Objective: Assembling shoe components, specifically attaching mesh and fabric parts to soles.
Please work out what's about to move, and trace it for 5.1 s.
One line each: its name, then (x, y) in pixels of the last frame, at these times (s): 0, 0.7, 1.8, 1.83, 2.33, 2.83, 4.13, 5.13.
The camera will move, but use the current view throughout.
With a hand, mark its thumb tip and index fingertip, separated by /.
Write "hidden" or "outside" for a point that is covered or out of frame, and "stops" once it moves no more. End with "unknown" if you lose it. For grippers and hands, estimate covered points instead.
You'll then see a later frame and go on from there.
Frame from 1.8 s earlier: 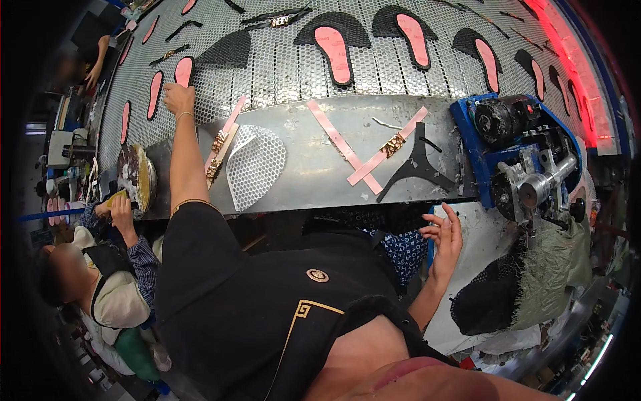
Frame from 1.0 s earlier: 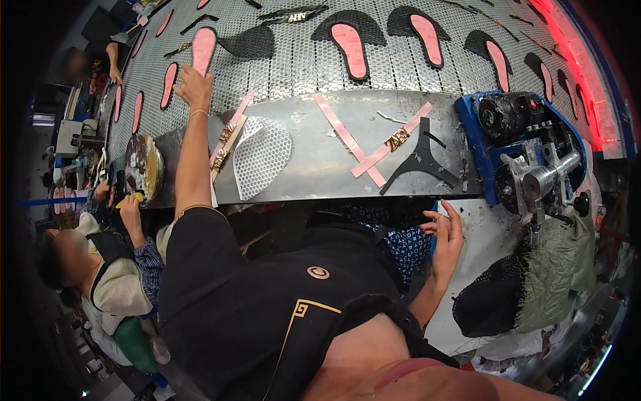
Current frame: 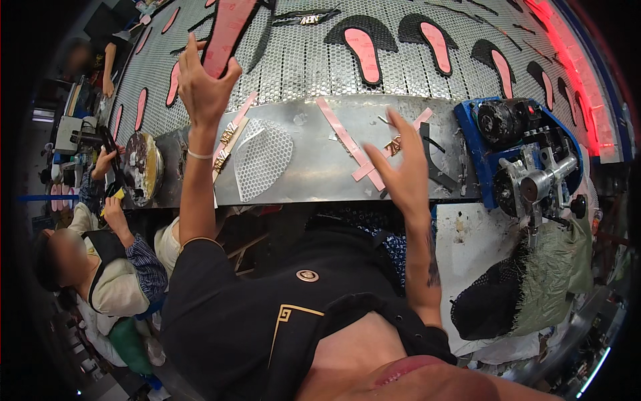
pink insole with black edge: (228, 30) (173, 96) (318, 55) (327, 54) (362, 68) stops
black mesh shoe upper: hidden hidden hidden hidden (506, 309) (470, 253) (456, 187) (432, 215)
left hand: (234, 60)/(197, 35) (192, 132)/(157, 120) (329, 81)/(321, 56) (337, 84)/(332, 57) (454, 208)/(471, 190) (502, 230)/(483, 235) (466, 222)/(463, 255) (437, 230)/(456, 209)
right hand: (366, 149)/(394, 115) outside (481, 286)/(497, 287) (483, 291)/(499, 295) (502, 318)/(510, 312) (494, 303)/(486, 280) (518, 243)/(515, 242) (510, 270)/(476, 228)

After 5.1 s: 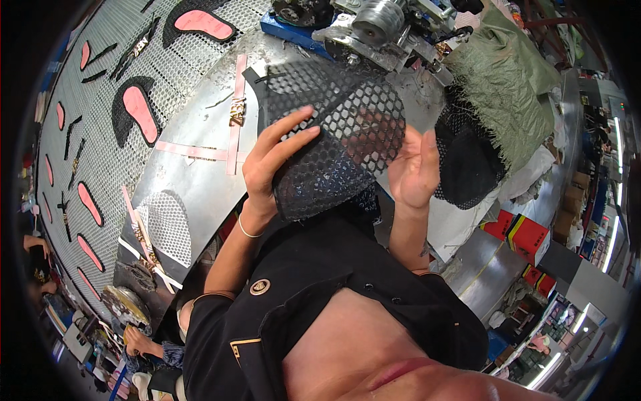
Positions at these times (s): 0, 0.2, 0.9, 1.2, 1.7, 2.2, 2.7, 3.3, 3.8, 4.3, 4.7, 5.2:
pink insole with black edge: (90, 204) (90, 204) (90, 204) (90, 204) (90, 204) (90, 204) (86, 187) (70, 174) (112, 128) (123, 123) stops
black mesh shoe upper: (329, 135) (355, 143) (414, 123) (369, 93) (93, 91) (96, 138) (111, 122) stops
left hand: (318, 161)/(313, 127) (333, 157)/(331, 124) (381, 85)/(390, 127) (307, 59)/(332, 95) (91, 136)/(89, 114) (95, 159)/(76, 159) (105, 189)/(90, 196) (88, 180)/(71, 198) (132, 131)/(100, 132) (232, 92)/(215, 63) (256, 95)/(244, 63) (273, 96)/(268, 65)
right hand: (438, 133)/(365, 118) (409, 141)/(417, 101) (423, 178)/(427, 159) (404, 143)/(401, 136) (389, 130)/(381, 131) (383, 124)/(375, 124) (386, 127)/(379, 126) (387, 130)/(380, 128) (441, 152)/(457, 149) (480, 176)/(503, 180) (471, 189)/(488, 187) (481, 201)/(492, 205)

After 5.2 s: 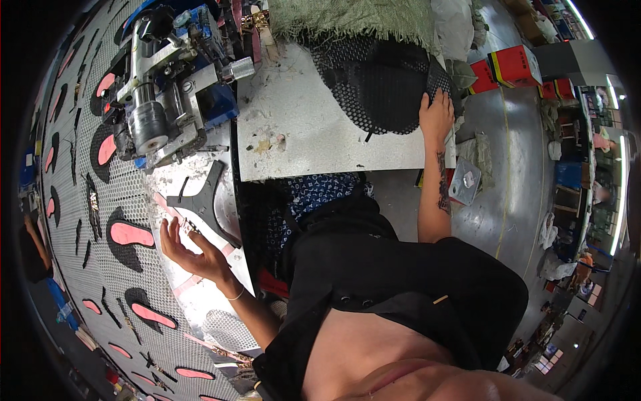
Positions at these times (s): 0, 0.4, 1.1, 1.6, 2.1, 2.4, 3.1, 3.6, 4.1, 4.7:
black mesh shoe upper: (439, 80) (466, 63) (310, 163) (296, 134) (226, 157) (230, 163) (190, 223) (234, 210) (200, 212) (140, 345)
left hand: (187, 233)/(162, 227) (211, 225)/(195, 209) (273, 212)/(264, 183) (218, 160)/(253, 162) (190, 211)/(208, 209) (233, 213)/(256, 210) (197, 249)/(208, 217) (228, 259)/(206, 259) (205, 271)/(184, 267) (147, 352)/(136, 359)
right hand: (431, 93)/(444, 85) (481, 86)/(477, 85) (313, 168)/(305, 126) (341, 153)/(328, 146) (241, 160)/(253, 167) (236, 148)/(232, 141) (226, 248)/(220, 238) (243, 231)/(217, 209) (231, 190)/(218, 173) (246, 190)/(232, 172)

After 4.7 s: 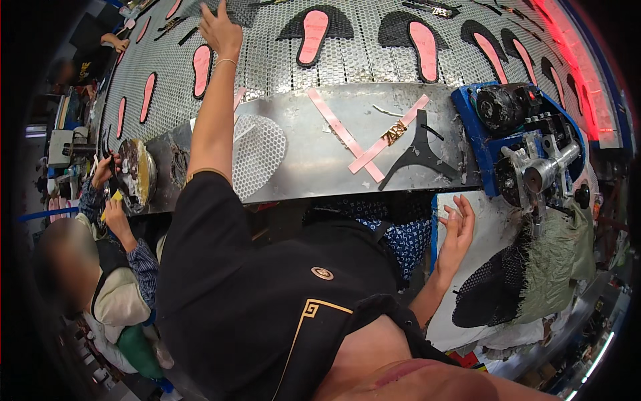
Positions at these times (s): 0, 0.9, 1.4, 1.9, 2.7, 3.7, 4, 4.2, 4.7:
pink insole with black edge: (201, 70) (186, 52) (187, 46) (288, 37) (305, 40) stops
black mesh shoe upper: (225, 12) (308, 21) stops
black mesh shoe upper: hidden hidden hidden hidden (512, 280) (492, 250) (486, 225) (480, 194) (472, 186)
left hand: (226, 19)/(221, 1) (180, 68)/(167, 61) (190, 65)/(166, 63) (300, 36)/(270, 21) (453, 202)/(478, 177) (499, 227)/(479, 244) (497, 187)/(486, 209) (477, 172)/(468, 188) (472, 215)/(463, 245)
right hand: (455, 213)/(464, 198) (459, 222)/(471, 210) (458, 220)/(469, 208) (490, 291)/(503, 292) (498, 300)/(502, 290) (489, 291)/(493, 281) (501, 259)/(500, 251) (506, 227)/(493, 243) (522, 236)/(518, 232)

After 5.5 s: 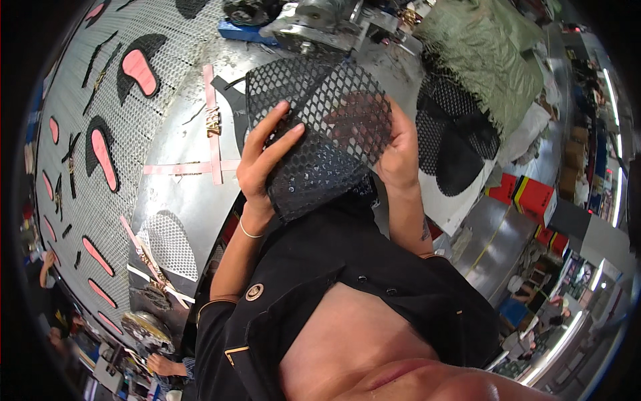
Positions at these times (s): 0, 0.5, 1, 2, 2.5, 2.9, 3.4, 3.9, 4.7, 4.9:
pink insole with black edge: (98, 256) (98, 256) (98, 256) (98, 256) (98, 256) (91, 242) (74, 221) (103, 157) stops
black mesh shoe upper: (316, 130) (330, 138) (396, 106) (53, 218) (87, 196) (92, 170) stops
black mesh shoe upper: hidden hidden hidden hidden hidden hidden hidden (466, 162) (395, 126) (380, 138)
left hand: (303, 154)/(300, 125) (305, 134)/(316, 129) (343, 80)/(362, 115) (64, 210)/(51, 199) (104, 216)/(88, 219) (111, 240)/(105, 250) (89, 216)/(95, 229) (112, 146)/(85, 156) (337, 124)/(333, 78) (342, 136)/(347, 118)
right hand: (356, 129)/(354, 98) (366, 155)/(373, 129) (406, 156)/(410, 135) (357, 109)/(350, 99) (363, 107)/(358, 97) (369, 100)/(365, 90) (372, 105)/(369, 94) (451, 142)/(464, 138) (419, 152)/(416, 126) (399, 146)/(385, 135)

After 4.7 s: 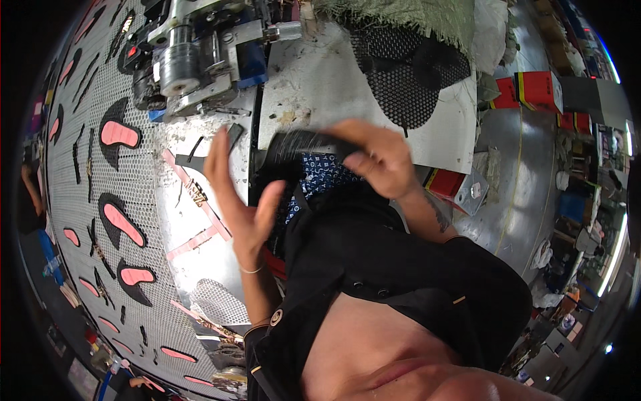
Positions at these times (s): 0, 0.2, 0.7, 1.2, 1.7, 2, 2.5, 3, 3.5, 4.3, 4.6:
black mesh shoe upper: (306, 150) (313, 156) (290, 152) (290, 131) (224, 153) (226, 145) (191, 196) (250, 200) (215, 201) (154, 307) (157, 311)
left hand: (266, 173)/(231, 142) (280, 176)/(273, 158) (243, 159)/(249, 143) (225, 129)/(265, 122) (211, 190)/(231, 184) (255, 173)/(293, 169) (215, 200)/(234, 167) (255, 222)/(228, 213) (226, 234)/(199, 225) (168, 322)/(158, 327) (186, 335)/(184, 345)
right hand: (345, 160)/(331, 130) (331, 156)/(316, 150) (360, 112)/(346, 81) (329, 113)/(315, 99) (247, 121)/(244, 117) (272, 98)/(267, 87) (233, 203)/(217, 193) (316, 132)/(253, 161) (283, 131)/(246, 155) (267, 133)/(259, 147) (281, 122)/(273, 135)

